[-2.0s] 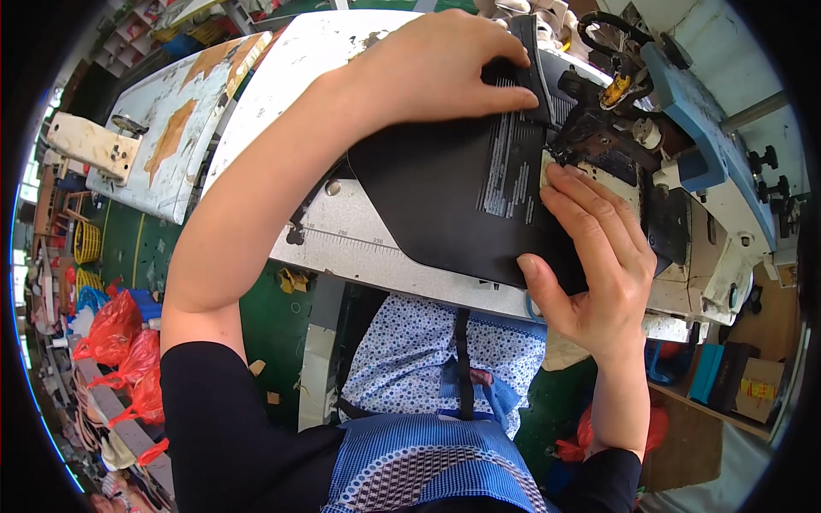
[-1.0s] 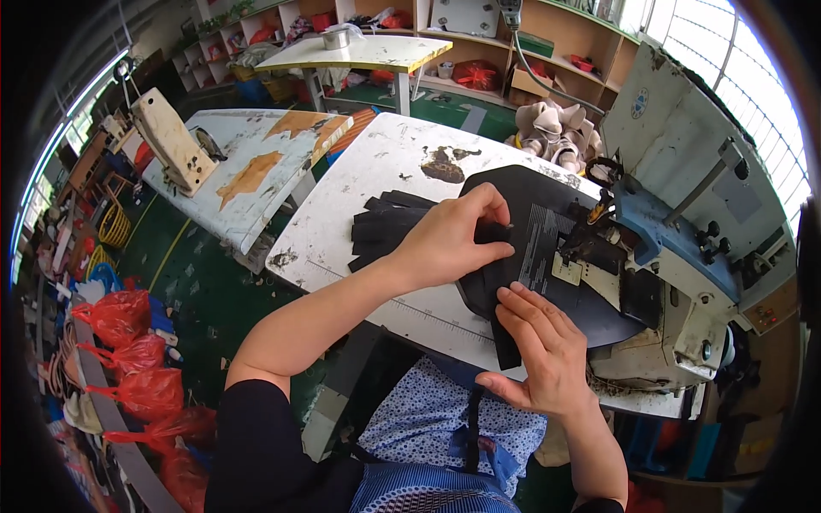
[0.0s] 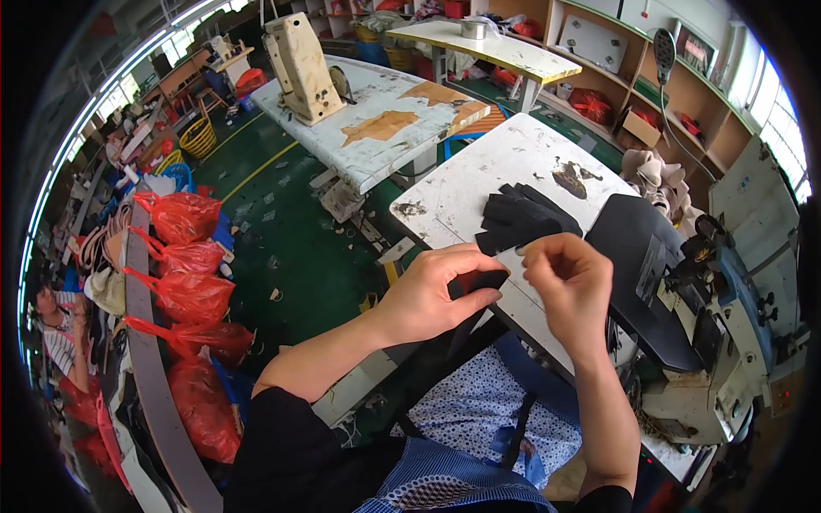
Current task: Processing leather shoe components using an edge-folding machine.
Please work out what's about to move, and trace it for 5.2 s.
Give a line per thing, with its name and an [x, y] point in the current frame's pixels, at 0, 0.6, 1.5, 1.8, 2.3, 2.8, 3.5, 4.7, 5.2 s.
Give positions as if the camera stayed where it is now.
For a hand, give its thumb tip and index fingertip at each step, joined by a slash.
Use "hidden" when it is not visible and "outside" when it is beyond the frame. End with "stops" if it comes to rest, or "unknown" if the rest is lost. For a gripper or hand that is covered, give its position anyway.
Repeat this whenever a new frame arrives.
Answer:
single black leather strip: [472, 298] [610, 328] [662, 328] [659, 330] [651, 334] [647, 334] [649, 330] [651, 312] [662, 292]
left hand: [494, 295]/[498, 271] [593, 340]/[626, 297] [638, 334]/[652, 291] [645, 338]/[657, 293] [648, 319]/[657, 290] [645, 314]/[656, 292] [647, 309]/[655, 289] [639, 316]/[653, 289] [641, 311]/[651, 295]
right hand: [535, 256]/[531, 256] [638, 350]/[645, 354] [655, 358]/[667, 348] [651, 364]/[663, 353] [637, 370]/[648, 354] [631, 371]/[642, 354] [633, 381]/[645, 355] [613, 365]/[640, 341] [612, 357]/[639, 332]

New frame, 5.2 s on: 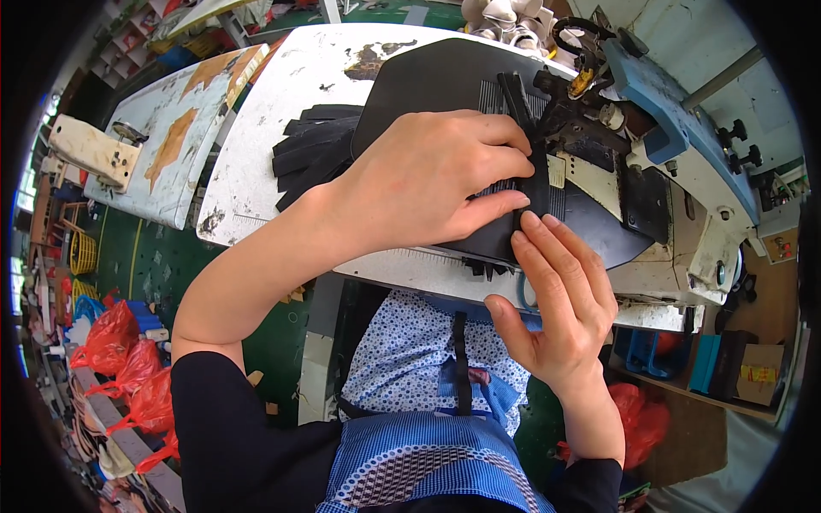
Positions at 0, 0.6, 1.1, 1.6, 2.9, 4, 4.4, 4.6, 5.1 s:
single black leather strip: [535, 160] [531, 120] [509, 79] [475, 59] [474, 92] [231, 195] [385, 299] [410, 307] [433, 318]
left hand: [512, 202]/[520, 171] [507, 161]/[513, 150] [500, 141]/[507, 133] [504, 145]/[515, 138] [467, 97]/[471, 87] [233, 223]/[228, 218] [380, 303]/[373, 309] [406, 315]/[406, 319] [438, 333]/[442, 322]
right hand: [492, 288]/[520, 239] [473, 274]/[517, 202] [454, 260]/[518, 175] [463, 246]/[528, 172] [512, 226]/[539, 184] [387, 301]/[372, 278] [402, 305]/[403, 293] [432, 318]/[432, 309] [471, 318]/[454, 315]

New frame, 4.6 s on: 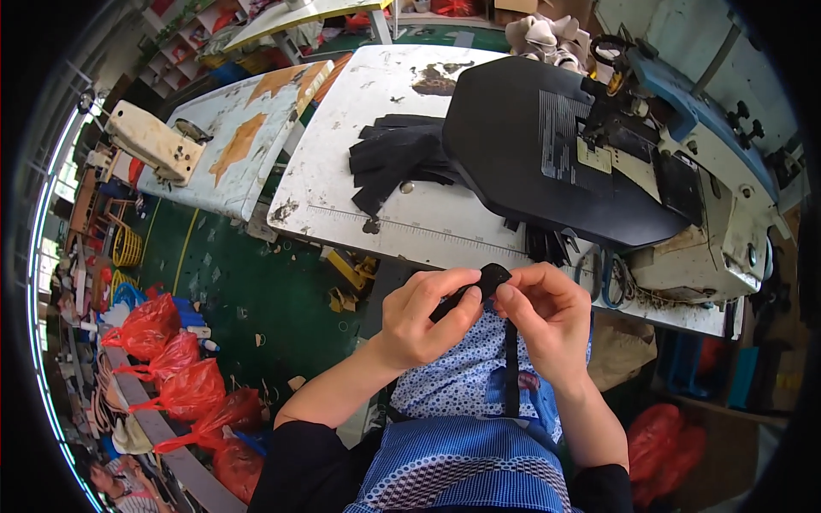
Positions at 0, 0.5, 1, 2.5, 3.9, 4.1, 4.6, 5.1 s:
single black leather strip: [480, 285] [499, 299] [500, 307] hidden hidden hidden hidden hidden
blue-handled scissors: [604, 273] [604, 273] [604, 273] [604, 273] [604, 273] [604, 273] [602, 267] [623, 320]
left hand: [474, 297]/[477, 293] [503, 312]/[507, 304] [510, 315]/[511, 313] [508, 188]/[512, 181] [404, 202]/[394, 187] [430, 207]/[413, 194] [462, 216]/[459, 211] [543, 248]/[535, 232]
right hand: [501, 292]/[499, 286] [533, 301]/[517, 299] [529, 305]/[516, 306] [556, 338]/[555, 333] [672, 316]/[679, 308] [680, 330]/[688, 325] [603, 270]/[620, 267] [634, 339]/[644, 313]

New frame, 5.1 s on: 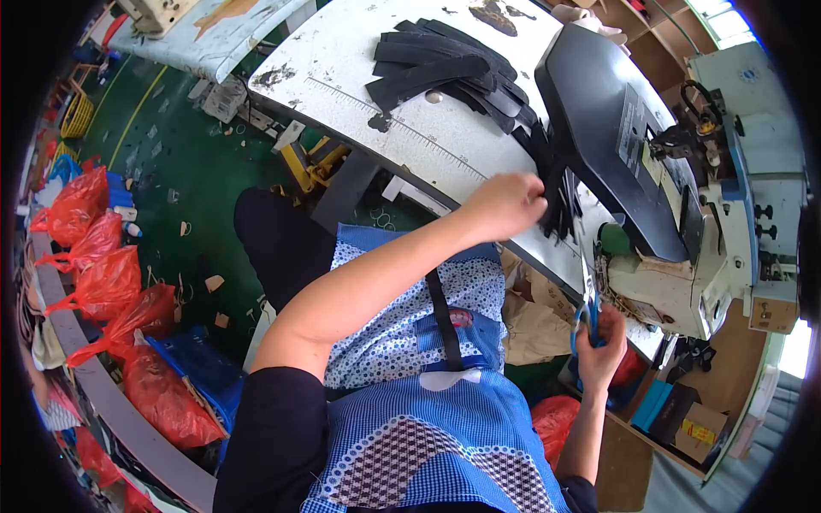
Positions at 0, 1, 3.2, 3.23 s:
pile of flat black leather strips: [446, 71] [446, 71] [157, 97] [141, 111]
bundle of narrow folded black strips: [554, 186] [555, 210] [232, 20] [209, 31]
blue-handled scissors: [589, 301] [366, 93] [200, 6] [178, 19]
left hand: [543, 206]/[535, 189] [384, 112]/[387, 131] [164, 91]/[178, 96] [143, 106]/[159, 111]
right hand: [587, 323]/[603, 304] [546, 236]/[566, 215] [218, 54]/[227, 49] [195, 63]/[205, 59]

